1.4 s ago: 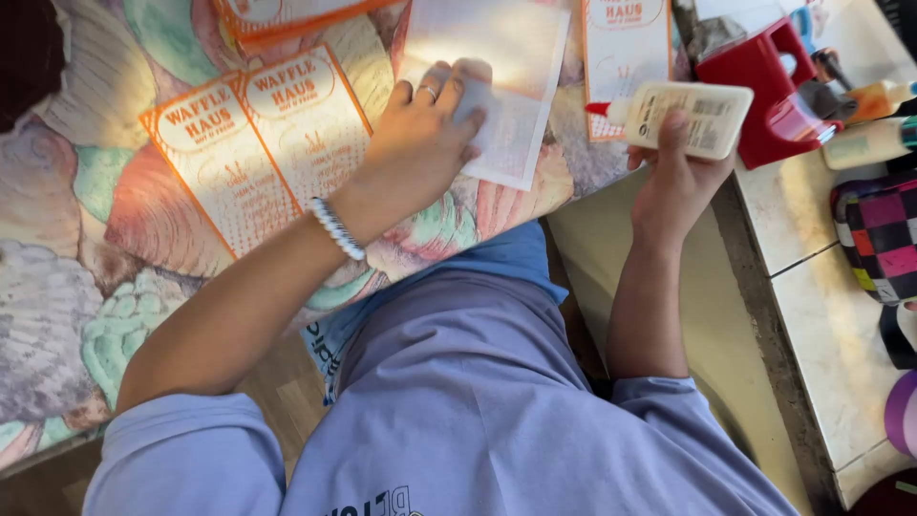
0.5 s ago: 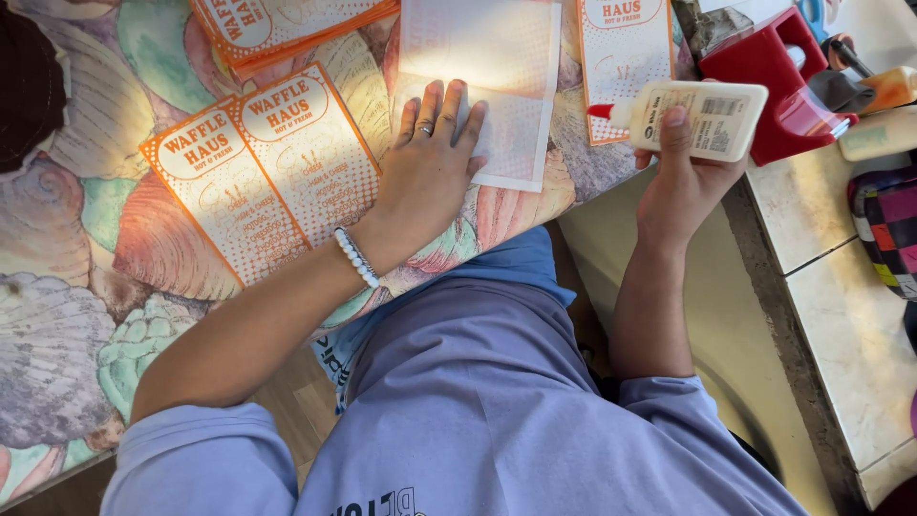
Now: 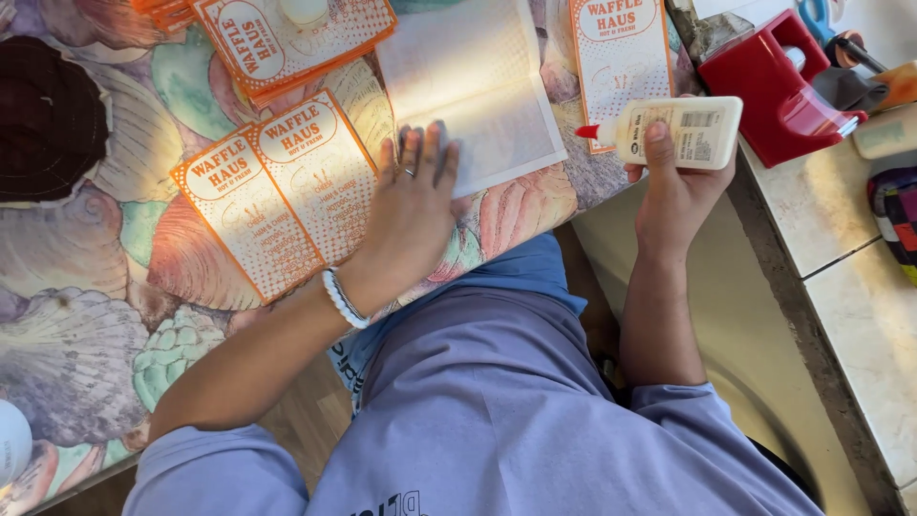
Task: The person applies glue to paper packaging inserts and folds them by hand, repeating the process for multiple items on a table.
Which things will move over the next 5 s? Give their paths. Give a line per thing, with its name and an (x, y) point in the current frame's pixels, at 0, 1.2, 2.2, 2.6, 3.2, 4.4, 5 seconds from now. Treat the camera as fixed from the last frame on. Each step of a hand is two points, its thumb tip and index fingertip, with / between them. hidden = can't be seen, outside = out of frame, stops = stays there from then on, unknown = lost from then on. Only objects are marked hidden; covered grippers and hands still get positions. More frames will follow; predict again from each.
white glue bottle with red tip: (672, 132) (496, 198) (558, 174) (560, 167) (620, 141) (854, 226) (858, 228)
orange and white Waffle Haus paper sleeve: (466, 95) (457, 110) (461, 107) (463, 106) (468, 106) (467, 111) (481, 120)
left hand: (468, 199)/(456, 150) (438, 208)/(451, 183) (439, 206)/(451, 182) (441, 207)/(450, 182) (441, 208)/(452, 179) (480, 109)/outside (491, 116)/outside
right hand: (658, 122)/(680, 105) (466, 194)/(495, 174) (531, 165)/(562, 161) (535, 160)/(565, 148) (603, 128)/(634, 116) (867, 221)/outside (862, 222)/outside

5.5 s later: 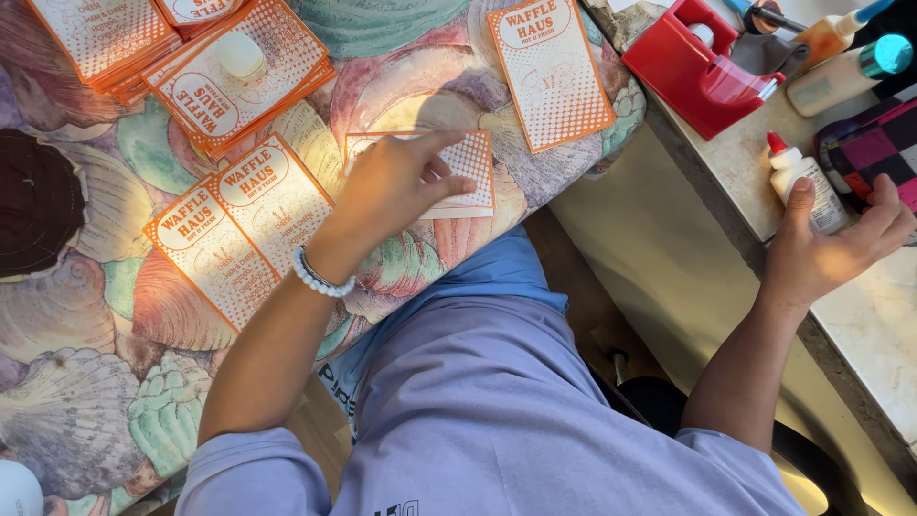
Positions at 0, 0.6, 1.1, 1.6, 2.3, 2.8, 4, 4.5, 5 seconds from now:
orange and white Waffle Haus paper sleeve: (423, 175) (432, 174) (438, 227) (421, 251) (369, 247) (368, 226) (389, 233) (396, 229) (409, 226)
left hand: (472, 186)/(462, 137) (439, 164)/(436, 140) (426, 226)/(410, 197) (390, 225)/(398, 221) (388, 235)/(388, 235) (398, 214)/(405, 212) (335, 224)/(340, 226) stops
right hand: (810, 179)/(876, 178) (753, 197)/(823, 177) (501, 187)/(600, 88) (500, 198)/(595, 114) (405, 221)/(421, 211) (424, 196)/(441, 192) (507, 175)/(550, 86) (501, 167)/(552, 93) (512, 159)/(569, 81)

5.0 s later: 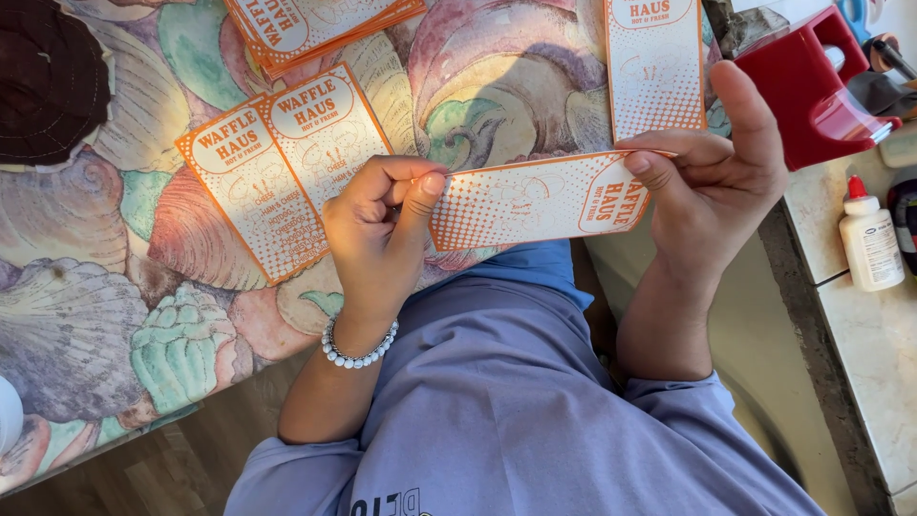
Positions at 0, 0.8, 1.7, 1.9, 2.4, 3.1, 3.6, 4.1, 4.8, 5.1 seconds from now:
orange and white Waffle Haus paper sleeve: (542, 201) (524, 189) (510, 194) (508, 190) (591, 186) (665, 40) (664, 52) stops
orange and white Waffle Haus paper sleeve: (331, 146) (331, 146) (331, 146) (331, 146) (331, 146) (367, 141) (414, 138) (449, 136) (494, 107) (490, 89)
left hand: (434, 174)/(437, 175) (414, 179)/(415, 143) (478, 256)/(467, 191) (484, 235)/(467, 179) (506, 256)/(507, 224) (409, 228)/(410, 191) (439, 203)/(451, 175) (465, 200)/(449, 180) (485, 196)/(494, 164) (503, 146)/(511, 114)
right hand: (630, 147)/(731, 72) (573, 117)/(583, 90) (564, 135)/(550, 112) (562, 149)/(562, 109) (598, 202)/(697, 134) (621, 65)/(652, 26) (495, 195)/(496, 154) (517, 176)/(521, 135) (551, 136)/(518, 110) (540, 137)/(500, 140)

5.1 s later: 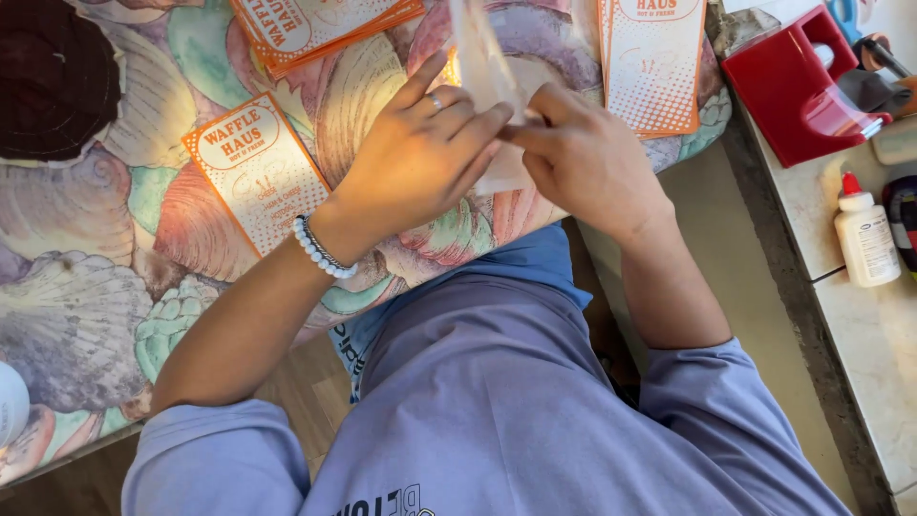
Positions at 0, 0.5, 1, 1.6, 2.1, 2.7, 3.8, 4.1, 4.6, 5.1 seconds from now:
white glue bottle with red tip: (865, 238) (865, 238) (865, 238) (916, 238) (813, 181) (550, 159) (533, 176) (527, 182) (521, 188) (531, 187)
orange and white Waffle Haus paper sleeve: (484, 86) (518, 95) (500, 96) (506, 90) (510, 87) (504, 95) (502, 100) (499, 98) (501, 101) (504, 104)
left hand: (497, 139)/(505, 109) (473, 187)/(496, 138) (459, 189)/(494, 146) (474, 180)/(481, 114) (467, 174)/(473, 120) (470, 188)/(471, 117) stops
right hand: (534, 132)/(496, 136) (596, 109)/(583, 80) (841, 249)/outside (904, 245)/outside (822, 194)/(902, 176) (517, 176)/(560, 130) (511, 171)/(525, 181) (512, 178)/(547, 187) (501, 181)/(522, 196) (512, 178)/(538, 197)

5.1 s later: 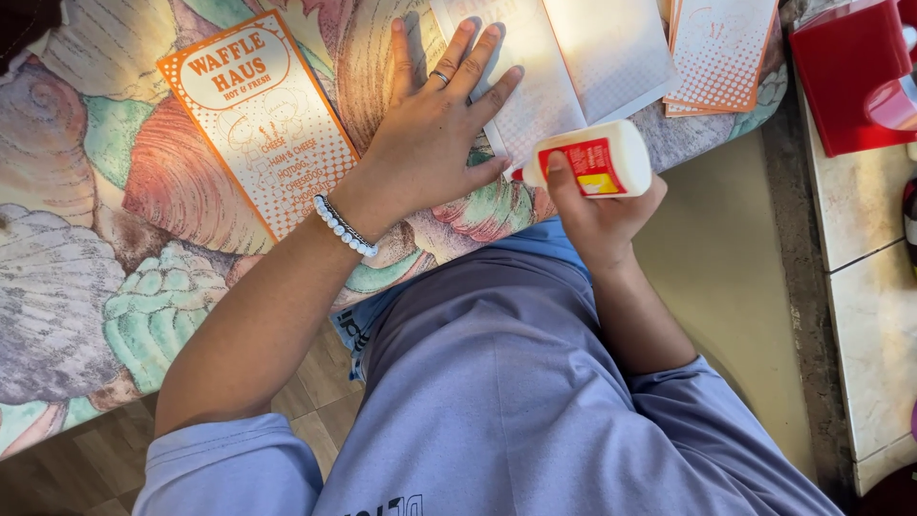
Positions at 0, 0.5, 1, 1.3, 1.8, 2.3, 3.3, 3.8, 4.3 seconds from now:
white glue bottle with red tip: (589, 162) (648, 135) (684, 117) (719, 113) (836, 124) (637, 160) (562, 211) (610, 186) (646, 168)
orange and white Waffle Haus paper sleeve: (565, 60) (567, 63) (567, 67) (563, 63) (514, 33) (515, 85) stops
left hand: (511, 162)/(516, 73) (513, 161)/(518, 70) (512, 162)/(519, 71) (514, 154)/(515, 74) (498, 146)/(489, 86) (494, 190)/(495, 143) (493, 205)/(489, 147) stops
right hand: (560, 148)/(583, 172) (624, 115)/(640, 130) (655, 100)/(674, 114) (695, 96)/(724, 106) (802, 107)/(836, 107) (581, 167)/(616, 147) (519, 209)/(551, 197) (568, 184)/(590, 188) (612, 166)/(635, 171)

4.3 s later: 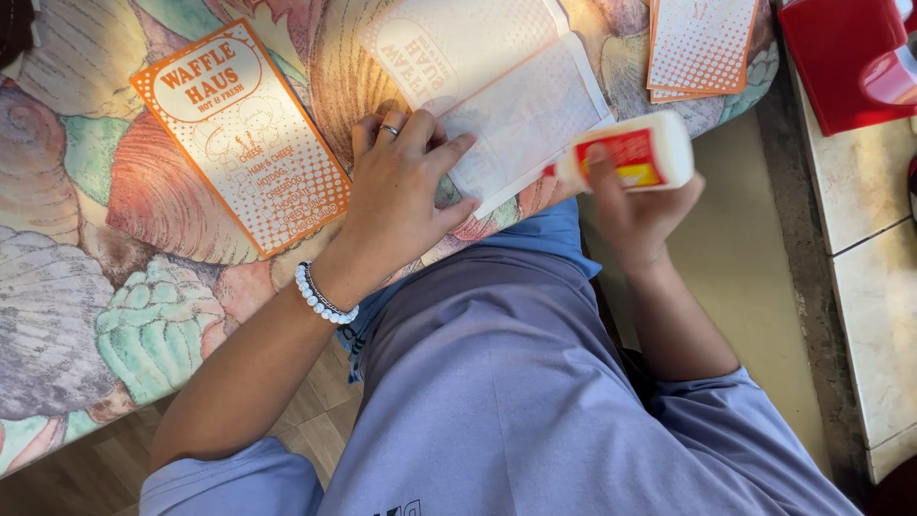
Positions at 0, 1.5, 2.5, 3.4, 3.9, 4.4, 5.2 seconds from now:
white glue bottle with red tip: (625, 156) (694, 112) (905, 195) outside stops
orange and white Waffle Haus paper sleeve: (494, 83) (495, 83) (547, 89) (555, 133) (562, 133) (615, 191) (626, 226)
left hand: (474, 204)/(470, 142) (477, 206)/(473, 136) (483, 135)/(425, 7) (523, 146)/(506, 60) (520, 174)/(511, 167) (587, 174)/(571, 164) (583, 235)/(590, 219)
right hand: (595, 156)/(619, 159) (675, 91)/(681, 105) outside (813, 139)/outside (651, 141)/(826, 29) (631, 179)/(838, 76) (657, 269)/(671, 189)

